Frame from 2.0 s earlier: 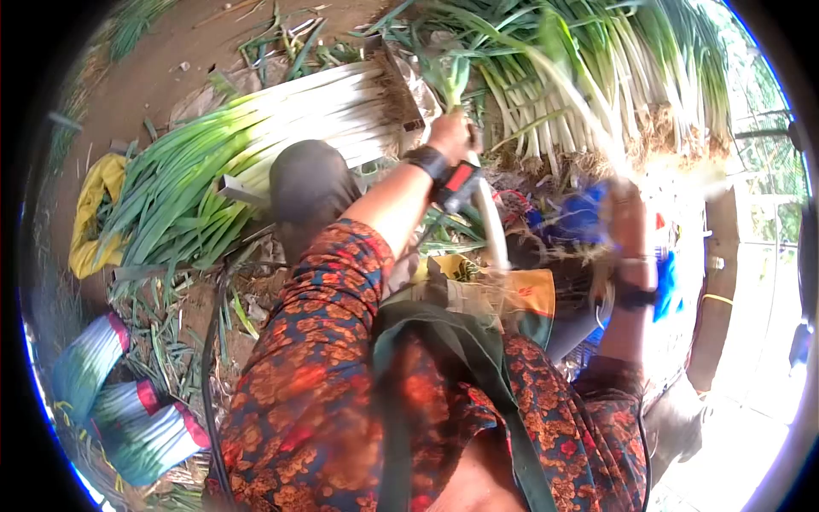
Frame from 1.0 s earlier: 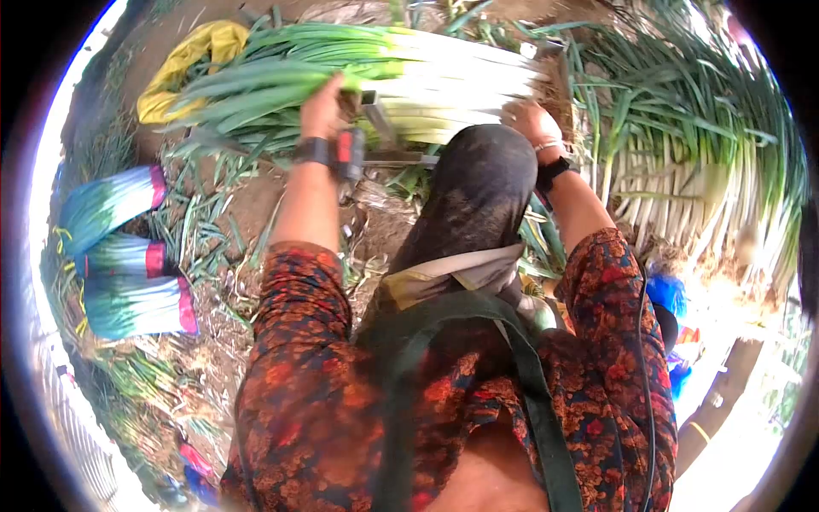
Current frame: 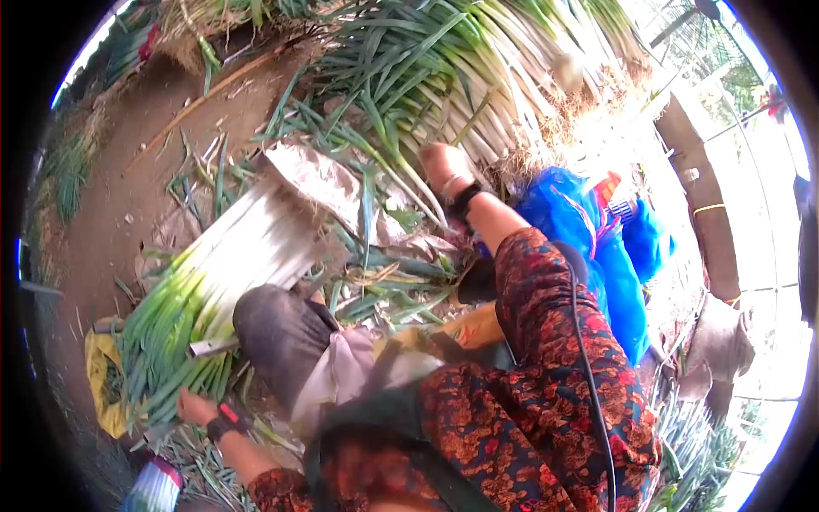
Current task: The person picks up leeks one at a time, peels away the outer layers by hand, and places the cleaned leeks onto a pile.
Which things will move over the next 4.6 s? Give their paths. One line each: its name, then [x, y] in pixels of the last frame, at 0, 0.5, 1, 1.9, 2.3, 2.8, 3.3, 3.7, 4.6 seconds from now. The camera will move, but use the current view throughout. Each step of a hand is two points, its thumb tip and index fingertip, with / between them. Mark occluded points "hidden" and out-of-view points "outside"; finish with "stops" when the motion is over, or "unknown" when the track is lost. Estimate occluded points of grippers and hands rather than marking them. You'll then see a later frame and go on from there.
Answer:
leek with long white stalk: hidden [507, 50] [445, 76] [332, 226] [233, 237] [200, 331] hidden hidden hidden
left hand: [179, 385]/[184, 386] [138, 311]/[129, 311] [242, 184]/[226, 179] [309, 169]/[322, 172] [157, 240]/[167, 226] [167, 362]/[171, 361] [208, 363]/[207, 363] [124, 266]/[116, 255] [317, 165]/[317, 158]
right hand: [424, 156]/[422, 159] [532, 99]/[544, 101] [427, 151]/[434, 161] [398, 352]/[370, 337] [398, 261]/[401, 249] [276, 250]/[277, 240] [306, 254]/[311, 250] [363, 235]/[362, 233] [480, 141]/[498, 133]

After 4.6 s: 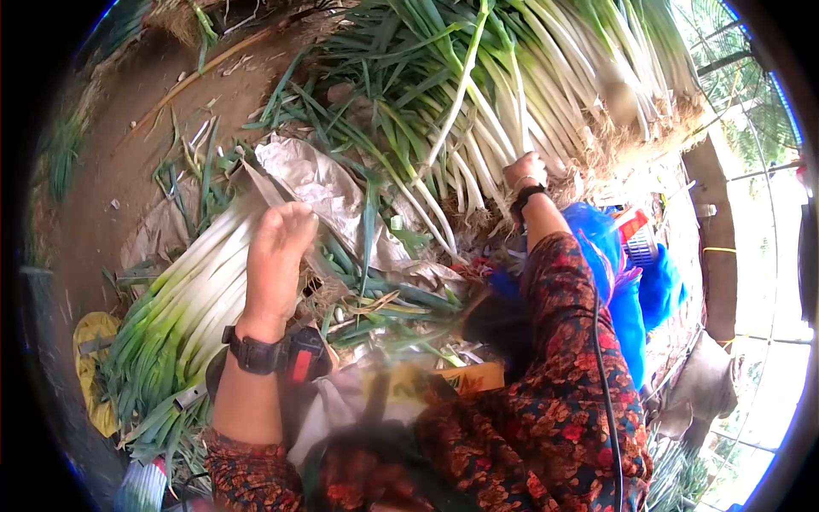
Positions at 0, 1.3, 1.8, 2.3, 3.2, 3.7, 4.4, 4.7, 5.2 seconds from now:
thick leek: [518, 83] [374, 348] [146, 347] [189, 353] hidden hidden hidden hidden hidden
left hand: [306, 223]/[307, 210] [354, 235]/[364, 232] [95, 380]/[96, 360] [169, 392]/[154, 382] [168, 399]/[160, 395] [160, 430]/[157, 428] [221, 418]/[213, 409] [169, 436]/[168, 419] [152, 379]/[158, 386]
right hand: [509, 167]/[530, 160] [451, 481]/[444, 456] [294, 312]/[284, 291] [266, 268]/[270, 260] [266, 301]/[261, 271] [266, 295]/[266, 269] [269, 296]/[269, 267] [263, 303]/[262, 269] [268, 297]/[265, 261]

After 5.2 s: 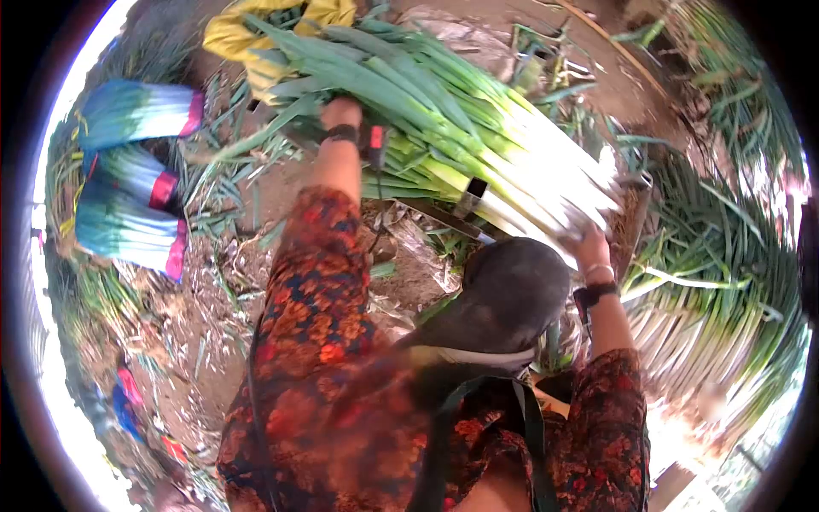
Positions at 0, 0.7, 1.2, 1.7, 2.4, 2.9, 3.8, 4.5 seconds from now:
leek with long green leaves: hidden [646, 293] [646, 293] [653, 279] [687, 375] [657, 309] [536, 113] [523, 100]
left hand: [353, 93]/[338, 100] [429, 98]/[418, 89] [693, 259]/[700, 242] [670, 294]/[675, 287] [667, 310]/[699, 324] [683, 232]/[681, 241] [471, 83]/[492, 73] [634, 360]/[642, 349]
right hand: [561, 238]/[583, 223] [564, 238]/[581, 224] [650, 261]/[648, 252] [602, 288]/[606, 294] [641, 439]/[639, 413] [602, 420]/[602, 406] [596, 171]/[595, 171] [667, 353]/[666, 353]

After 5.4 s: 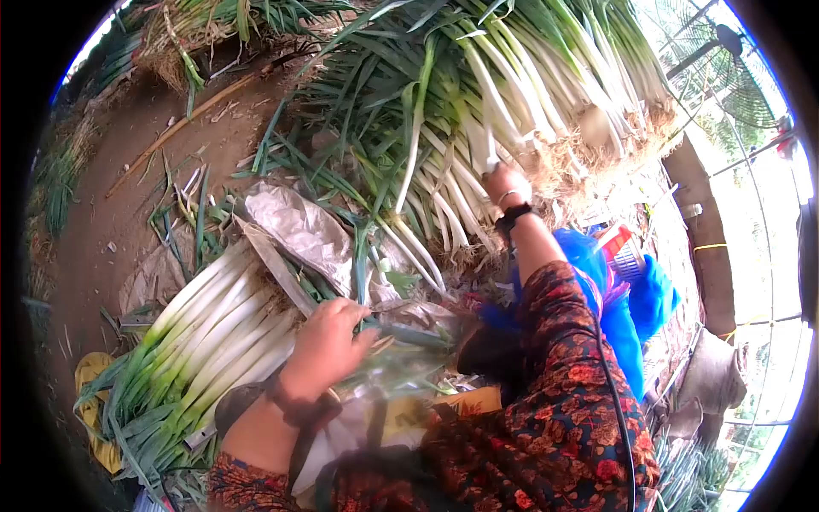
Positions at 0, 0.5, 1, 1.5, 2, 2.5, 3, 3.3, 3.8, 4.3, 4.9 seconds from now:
thick curved leek: hidden [416, 124] [403, 90] [330, 437] outside [159, 488] [178, 472] hidden hidden hidden hidden
slim leek with pale green leaves: [491, 83] [393, 260] stops
leek with broad green leaves: [484, 83] [383, 260] stops
left hand: [373, 334]/[364, 316] [365, 336]/[359, 319] [356, 333]/[349, 315] [356, 330]/[352, 321] [331, 285]/[338, 288] unknown
right hand: [486, 174]/[496, 174] [396, 272]/[405, 274] [410, 153]/[430, 153] [440, 340]/[445, 340] [467, 467]/[474, 445] [339, 484]/[322, 452] [271, 337]/[273, 326] [283, 339]/[288, 326] [286, 324]/[296, 299] [286, 334]/[289, 312] [288, 327]/[293, 304]

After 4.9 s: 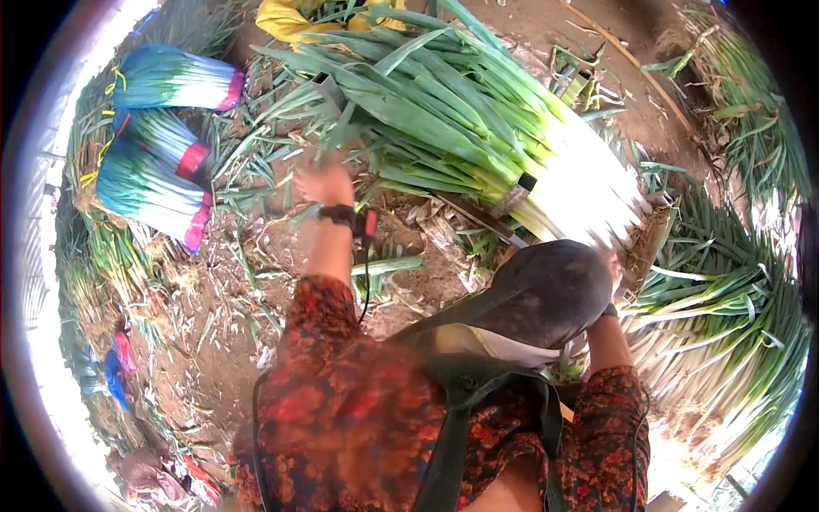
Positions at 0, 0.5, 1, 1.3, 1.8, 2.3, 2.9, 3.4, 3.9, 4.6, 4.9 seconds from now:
slim leek with pale green leaves: [605, 310] [605, 310] [605, 310] [605, 310] [605, 310] [605, 310] [605, 310] [598, 311] [640, 320] [608, 235] [603, 207]
left hand: [323, 147]/[310, 155] [473, 123]/[465, 118] [464, 129]/[452, 127] [412, 57]/[396, 57] [415, 25]/[411, 7] [493, 124]/[509, 100] [670, 331]/[675, 326] [683, 310]/[682, 303] [671, 311]/[659, 308] [650, 160]/[646, 180] [628, 127]/[630, 152]
right hand: [588, 255]/[605, 256] [600, 242]/[614, 228] [589, 224]/[617, 210] [590, 224]/[617, 211] [592, 222]/[618, 213] [596, 221]/[620, 212] [559, 337]/[554, 340] [575, 320]/[570, 329] [639, 364]/[628, 352] [637, 383]/[624, 378] [625, 387]/[637, 380]

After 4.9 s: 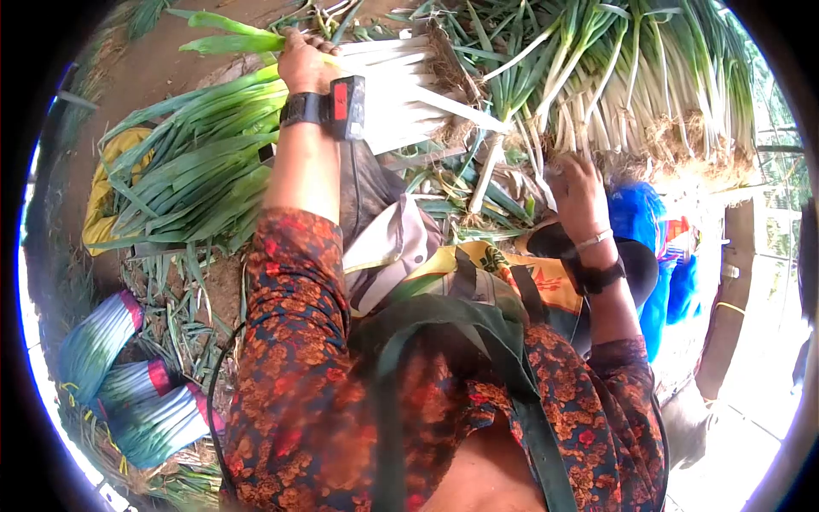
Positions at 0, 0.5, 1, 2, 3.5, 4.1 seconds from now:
slim leek with pale green leaves: [377, 83] [281, 97] hidden hidden hidden hidden
leek with broad green leaves: [495, 145] [495, 145] [495, 145] [500, 131] [506, 100] [355, 75]
left hand: [285, 31]/[304, 40] [232, 106]/[239, 129] [282, 142]/[278, 138] [502, 59]/[497, 56] [498, 152]/[499, 141] [307, 83]/[313, 62]
right hand: [547, 177]/[552, 159] [395, 96]/[386, 85] [402, 109]/[399, 102] [473, 188]/[480, 195] [556, 226]/[556, 205] [535, 140]/[536, 100]

